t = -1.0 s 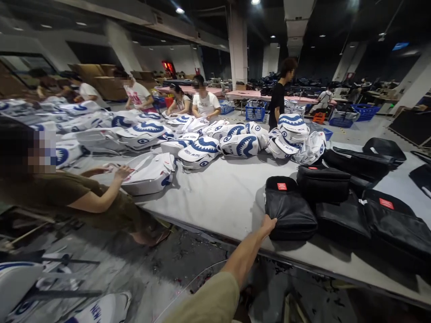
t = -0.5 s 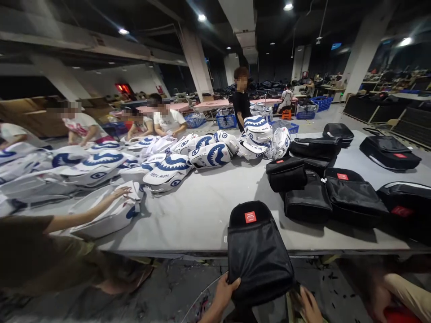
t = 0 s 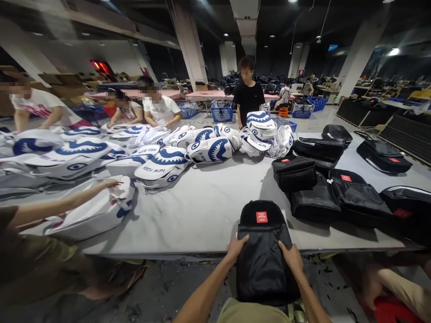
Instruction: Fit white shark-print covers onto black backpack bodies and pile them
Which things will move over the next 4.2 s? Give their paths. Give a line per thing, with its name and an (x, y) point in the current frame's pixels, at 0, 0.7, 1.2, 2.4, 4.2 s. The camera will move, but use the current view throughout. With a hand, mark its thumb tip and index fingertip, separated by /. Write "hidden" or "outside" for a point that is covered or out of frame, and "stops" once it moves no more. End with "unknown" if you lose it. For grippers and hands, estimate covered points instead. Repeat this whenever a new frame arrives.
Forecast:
black backpack with white shark-print cover: (264, 253) (281, 217) (279, 212) (265, 222) (280, 224)
right hand: (281, 240)/(288, 247) (298, 216)/(305, 209) (280, 201)/(300, 189) (290, 208)/(297, 195) (294, 254)/(310, 235)

